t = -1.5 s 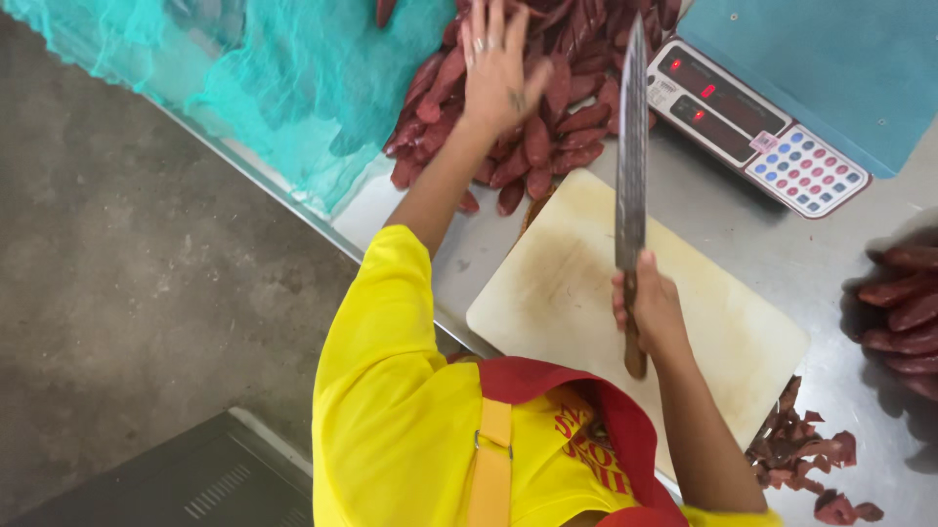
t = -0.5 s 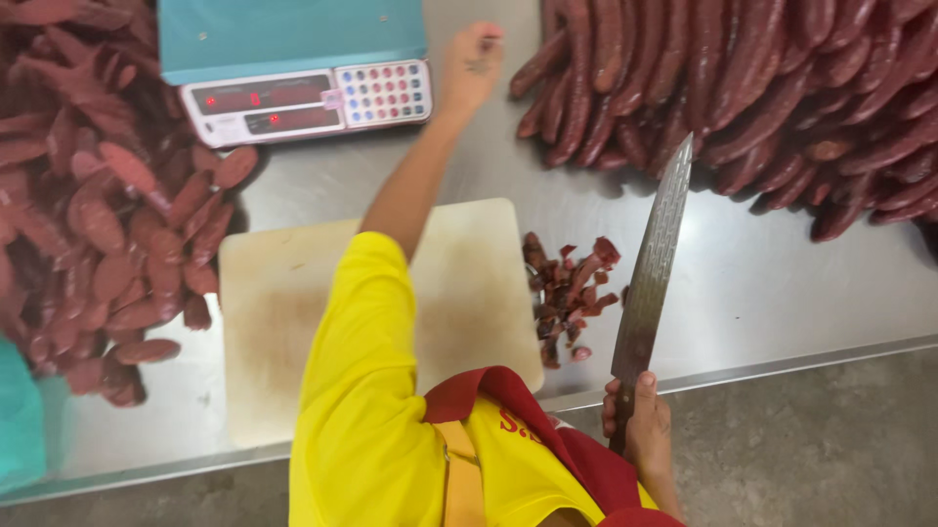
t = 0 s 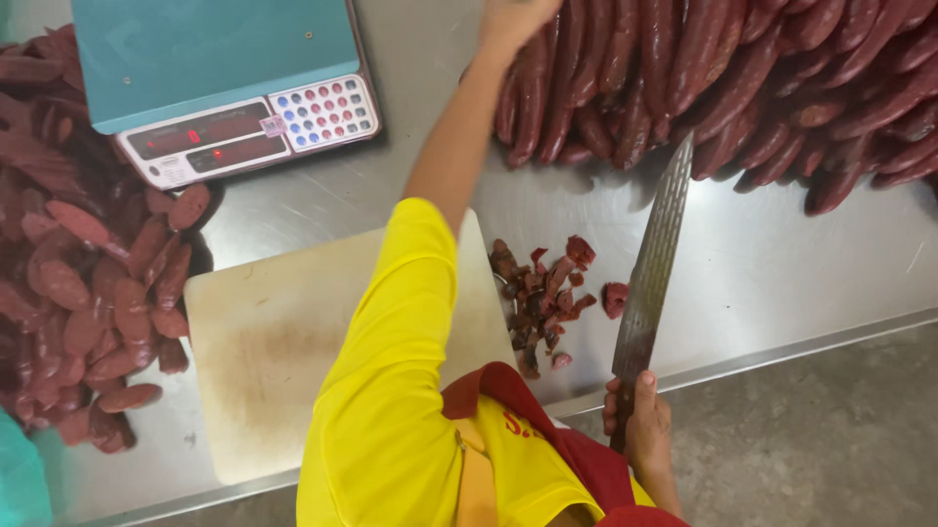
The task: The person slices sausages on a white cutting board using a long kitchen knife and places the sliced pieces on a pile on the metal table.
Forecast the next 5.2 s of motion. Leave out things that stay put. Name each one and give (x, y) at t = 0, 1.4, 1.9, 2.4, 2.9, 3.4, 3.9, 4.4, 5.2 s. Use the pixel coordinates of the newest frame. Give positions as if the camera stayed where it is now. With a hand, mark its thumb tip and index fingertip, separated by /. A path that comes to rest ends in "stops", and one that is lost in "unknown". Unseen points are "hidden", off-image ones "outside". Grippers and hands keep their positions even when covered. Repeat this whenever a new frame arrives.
long kitchen knife: (648, 290) (497, 379) (459, 377) (498, 405) (409, 366) (397, 361) (494, 395) (461, 373) (485, 394)
dark red sausage: hidden (334, 384) (324, 393) (329, 395) (340, 389) (344, 389) (359, 382) (364, 380) (379, 375)
left hand: outside/(546, 0) (416, 386)/(397, 373) (410, 395)/(398, 388) (401, 398)/(385, 391) (398, 395)/(384, 390) (402, 394)/(388, 387) (397, 391)/(382, 381) (378, 387)/(365, 383) (379, 392)/(362, 385)
right hand: (651, 370)/(612, 385) (556, 419)/(581, 431) (518, 397)/(538, 403) (569, 442)/(602, 451) (475, 392)/(498, 391) (455, 392)/(478, 398) (563, 429)/(595, 433) (534, 404)/(568, 413) (547, 428)/(584, 432)

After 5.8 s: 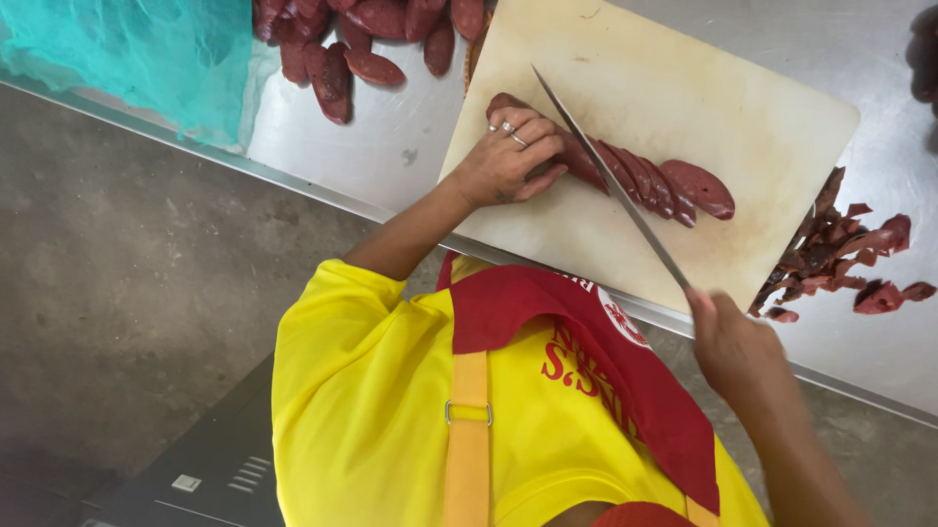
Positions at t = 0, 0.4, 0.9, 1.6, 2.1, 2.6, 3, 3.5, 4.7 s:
long kitchen knife: (627, 203) (560, 135) (572, 142) (618, 181) (595, 177) (582, 154) (612, 128) (604, 151) (605, 256)
dark red sausage: (604, 162) (606, 165) (607, 153) (582, 140) (588, 143) (595, 139) (586, 135) (591, 141) (584, 148)
left hand: (560, 167)/(560, 147) (556, 176)/(560, 157) (564, 191)/(560, 149) (547, 189)/(553, 167) (544, 184)/(550, 165) (551, 179)/(556, 161) (554, 178)/(560, 157) (551, 183)/(554, 160) (546, 191)/(544, 172)
right hand: (698, 297)/(702, 306) (608, 217)/(621, 235) (629, 212)/(631, 226) (654, 276)/(643, 295) (645, 262)/(629, 295) (638, 246)/(622, 278) (654, 239)/(633, 266) (649, 253)/(631, 280) (665, 337)/(671, 346)

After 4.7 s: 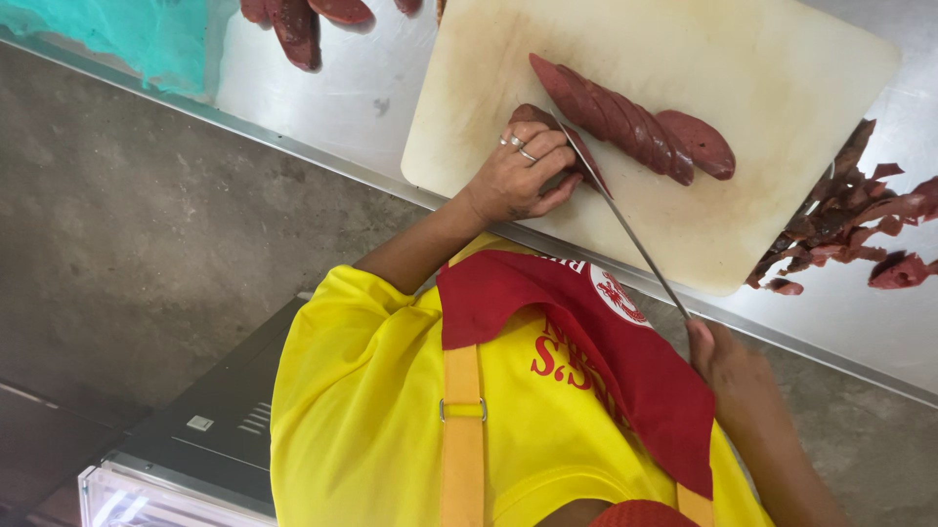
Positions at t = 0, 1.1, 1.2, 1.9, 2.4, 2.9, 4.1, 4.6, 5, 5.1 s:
long kitchen knife: (635, 242) (583, 183) (550, 143) (720, 199) (629, 175) outside (631, 9) (653, 10) (694, 33) (711, 49)
dark red sausage: (616, 129) (617, 126) (614, 123) (585, 91) (592, 48) outside hidden hidden hidden hidden
left hand: (573, 175)/(570, 156) (552, 170)/(552, 152) (552, 169)/(549, 153) (559, 107)/(499, 56) (621, 49)/outside outside outside unknown
right hand: (695, 330)/(701, 337) (643, 259)/(651, 271) (612, 223)/(624, 240) (736, 272)/(693, 316) (663, 197)/(634, 250) (560, 23)/(544, 102) (655, 122)/(605, 172) (661, 150)/(609, 192) (679, 175)/(623, 205) (691, 181)/(632, 212)

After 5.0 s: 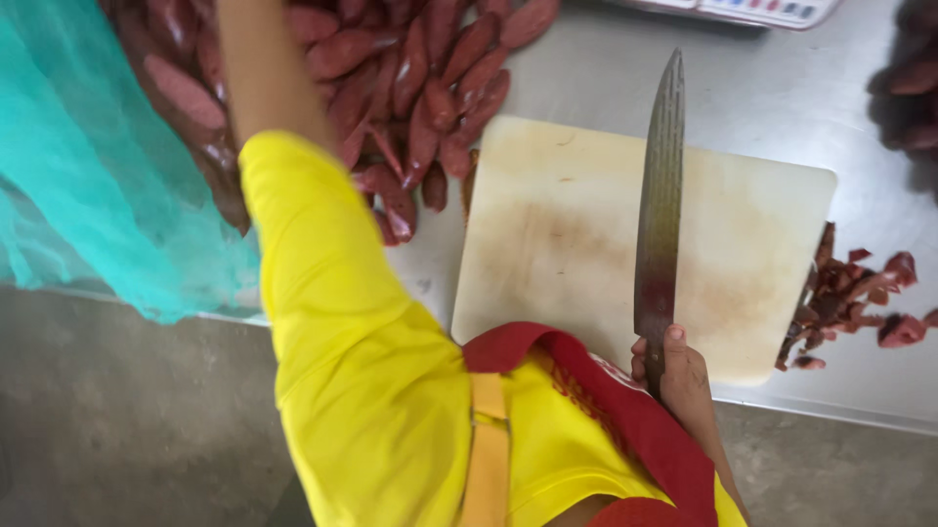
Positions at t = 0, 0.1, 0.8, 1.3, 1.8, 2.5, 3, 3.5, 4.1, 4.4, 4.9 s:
long kitchen knife: (658, 227) (673, 236) (784, 260) (873, 340) (802, 308) (647, 310) (647, 326) (651, 345) (716, 352) (662, 356) (649, 358)
dark red curved sausage: hidden hidden hidden outside (624, 205) (560, 281) (560, 288) (555, 286) (563, 282) (553, 290) (554, 289)
right hand: (678, 325)/(639, 352) (690, 328)/(648, 356) (772, 359)/(713, 369) (819, 417)/(750, 405) (774, 408)/(710, 408) (668, 404)/(672, 412) (649, 412)/(656, 428) (659, 428)/(633, 455) (726, 437)/(689, 460) (689, 439)/(662, 471) (667, 439)/(637, 465)

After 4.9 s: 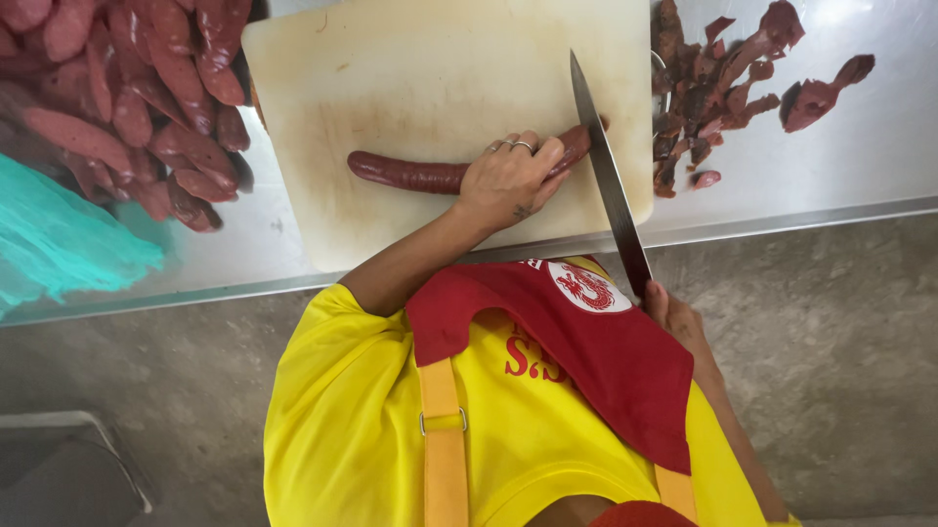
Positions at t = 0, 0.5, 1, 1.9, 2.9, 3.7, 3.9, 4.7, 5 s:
long kitchen knife: (616, 201) (718, 173) (636, 216) (642, 213) (510, 145) (468, 122) (515, 138) (573, 179) (482, 134)
dark red curved sausage: (476, 176) (468, 173) (434, 164) (432, 157) (453, 153) (476, 139) (480, 135) (500, 127) (498, 125)
left hand: (561, 173)/(546, 155) (560, 193)/(554, 160) (528, 181)/(518, 171) (511, 177)/(499, 168) (500, 171)/(490, 160) (492, 166)/(482, 155) (474, 165)/(461, 155) (467, 159)/(456, 146) (466, 159)/(454, 146)
right hand: (654, 279)/(636, 313) (714, 279)/(682, 303) (724, 276)/(743, 283) (736, 261)/(749, 265) (593, 189)/(612, 197) (541, 161)/(566, 173) (612, 185)/(635, 193) (658, 226)/(675, 230) (562, 178)/(580, 188)

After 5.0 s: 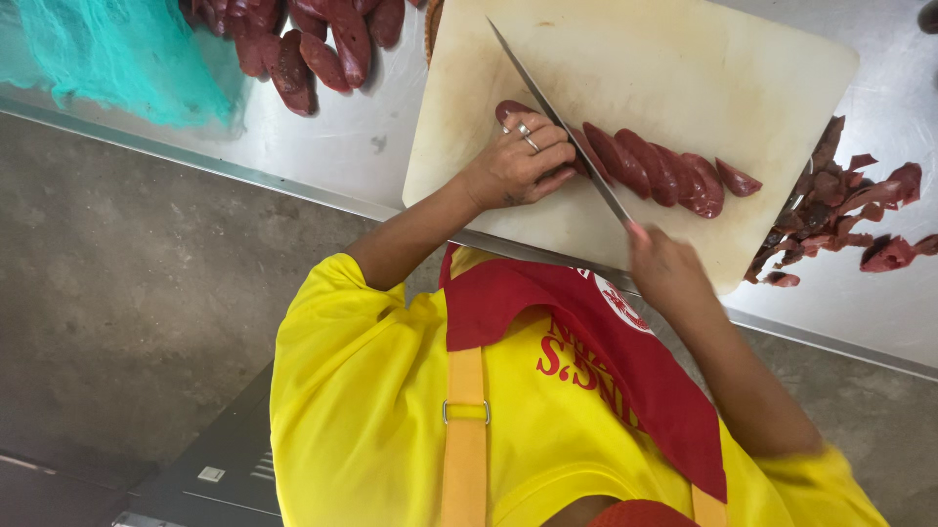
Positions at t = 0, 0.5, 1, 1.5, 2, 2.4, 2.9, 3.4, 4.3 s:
long kitchen knife: (579, 151) (650, 252) (541, 101) (589, 184) (590, 171) (758, 183) (635, 205) outside (818, 113)
dark red curved sausage: (619, 158) (645, 162) (643, 158) (642, 151) (641, 147) (617, 118) (598, 85) outside hidden
left hand: (566, 171)/(568, 156) (554, 163)/(556, 146) (541, 158)/(547, 146) (540, 152)/(545, 135) (531, 127)/(527, 109) (601, 34)/(605, 19) (647, 115)/(590, 44) outside outside
right hand: (636, 230)/(641, 244) (712, 328)/(724, 340) (603, 184)/(620, 200) (655, 265)/(666, 277) (648, 229)/(648, 262) (773, 249)/(723, 291) (671, 211)/(648, 264) (667, 35)/(617, 86) (750, 225)/(684, 223)

